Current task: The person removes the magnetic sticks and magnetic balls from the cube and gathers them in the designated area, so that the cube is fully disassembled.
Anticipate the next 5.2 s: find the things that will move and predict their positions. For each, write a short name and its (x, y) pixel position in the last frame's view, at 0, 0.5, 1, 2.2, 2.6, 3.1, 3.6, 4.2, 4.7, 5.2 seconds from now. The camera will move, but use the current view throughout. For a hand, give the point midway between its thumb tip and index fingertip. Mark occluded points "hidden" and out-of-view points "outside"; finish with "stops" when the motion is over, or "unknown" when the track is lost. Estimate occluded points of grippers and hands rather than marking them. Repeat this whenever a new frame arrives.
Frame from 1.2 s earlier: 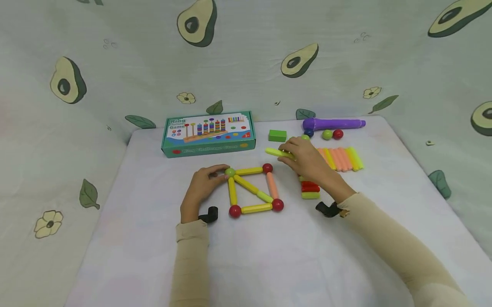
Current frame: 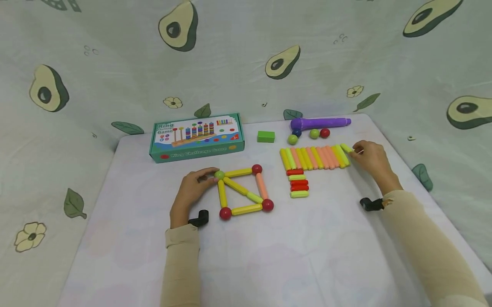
red magnetic ball: (268, 206) (268, 206) (268, 206) (269, 209) (269, 209) (275, 198) (310, 140) (306, 131) stops
left hand: (218, 176) (218, 175) (236, 184) (264, 205) (263, 205) (263, 205) (262, 205) (261, 206) (260, 205) (238, 202)
right hand: (357, 150) (351, 151) (285, 196) (268, 212) (267, 212) (276, 200) (314, 141) (309, 133) (306, 138) (270, 198)

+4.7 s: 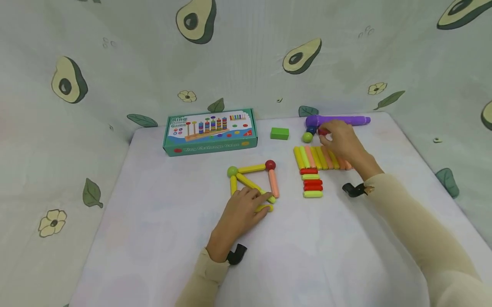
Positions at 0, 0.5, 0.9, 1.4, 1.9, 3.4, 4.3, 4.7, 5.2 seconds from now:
long yellow magnetic stick: (263, 209) (263, 209) (256, 210) (256, 214) (278, 196) (370, 152) stops
red magnetic ball: hidden (234, 207) (236, 210) (236, 211) (236, 208) (238, 209) (238, 209) (239, 208) (241, 220)
left hand: (272, 204) (249, 200) (241, 211) (241, 214) (241, 212) (240, 199) (238, 193) stops
right hand: (322, 136) (283, 197) (262, 213) (259, 218) (282, 200) (379, 152) (257, 205) (239, 212) (243, 223)

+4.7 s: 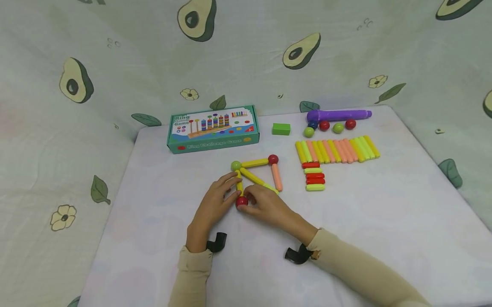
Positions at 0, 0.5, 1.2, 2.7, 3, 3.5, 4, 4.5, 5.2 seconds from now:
red magnetic ball: (242, 202) (244, 214) (300, 139) (295, 129) stops
short light green magnetic stick: (272, 190) (272, 190) (272, 190) (268, 188) (267, 188) (270, 198) (311, 193) (314, 194) (316, 195)
right hand: (242, 206) (246, 217) (304, 140) (268, 189) (267, 192) (271, 202) (310, 198) (316, 198) (290, 178)

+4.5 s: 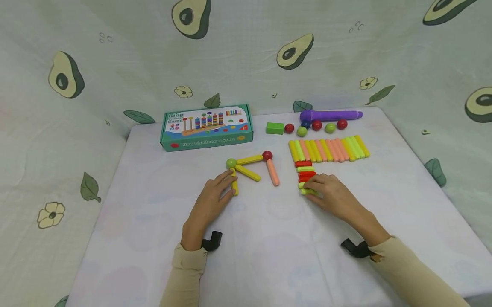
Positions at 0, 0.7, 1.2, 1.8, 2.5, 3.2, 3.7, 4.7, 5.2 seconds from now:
long pink magnetic stick: (273, 173) (273, 173) (274, 168) (287, 159) (286, 148) stops
red magnetic ball: (268, 155) (268, 155) (268, 155) (268, 155) (268, 155) (268, 155) (268, 157) (306, 163) (322, 197)
right hand: (308, 196) (283, 176) (272, 166) (282, 155) (288, 139) (278, 144) (264, 160) (305, 167) (321, 202)

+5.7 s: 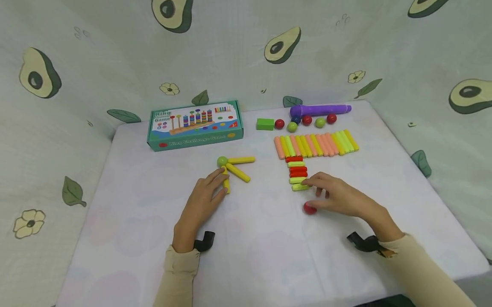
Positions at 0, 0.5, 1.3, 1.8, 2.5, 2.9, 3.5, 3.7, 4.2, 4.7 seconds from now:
red magnetic ball: (310, 207) (312, 210) (341, 125) (345, 120) (336, 117) stops
long yellow magnetic stick: (238, 172) (238, 172) (238, 172) (238, 172) (238, 172) (238, 172) (237, 176) (241, 182) (276, 161) (329, 139)
right hand: (309, 200) (313, 216) (343, 124) (347, 118) (327, 127) (253, 169) (246, 182) (248, 185) (284, 167) (338, 145)

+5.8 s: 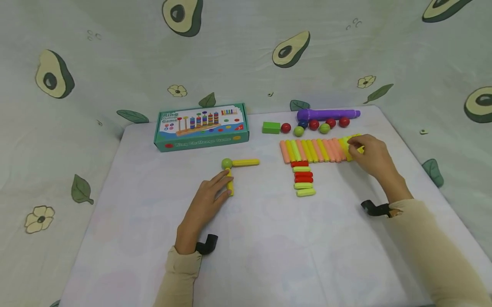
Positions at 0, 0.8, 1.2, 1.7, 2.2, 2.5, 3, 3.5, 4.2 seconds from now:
long yellow magnetic stick: (246, 162) (245, 163) (244, 165) (247, 172) (271, 155) (274, 152) stops
long yellow magnetic stick: (231, 182) (230, 183) (230, 183) (233, 185) (231, 182) (231, 182) (231, 182) (234, 182) (245, 192)
green magnetic ball: (227, 164) (227, 164) (227, 164) (227, 164) (227, 164) (227, 164) (227, 164) (227, 164) (229, 185)
right hand: (355, 145) (258, 165) (252, 165) (253, 177) (275, 157) (275, 154) (265, 163) (238, 190) (251, 198)

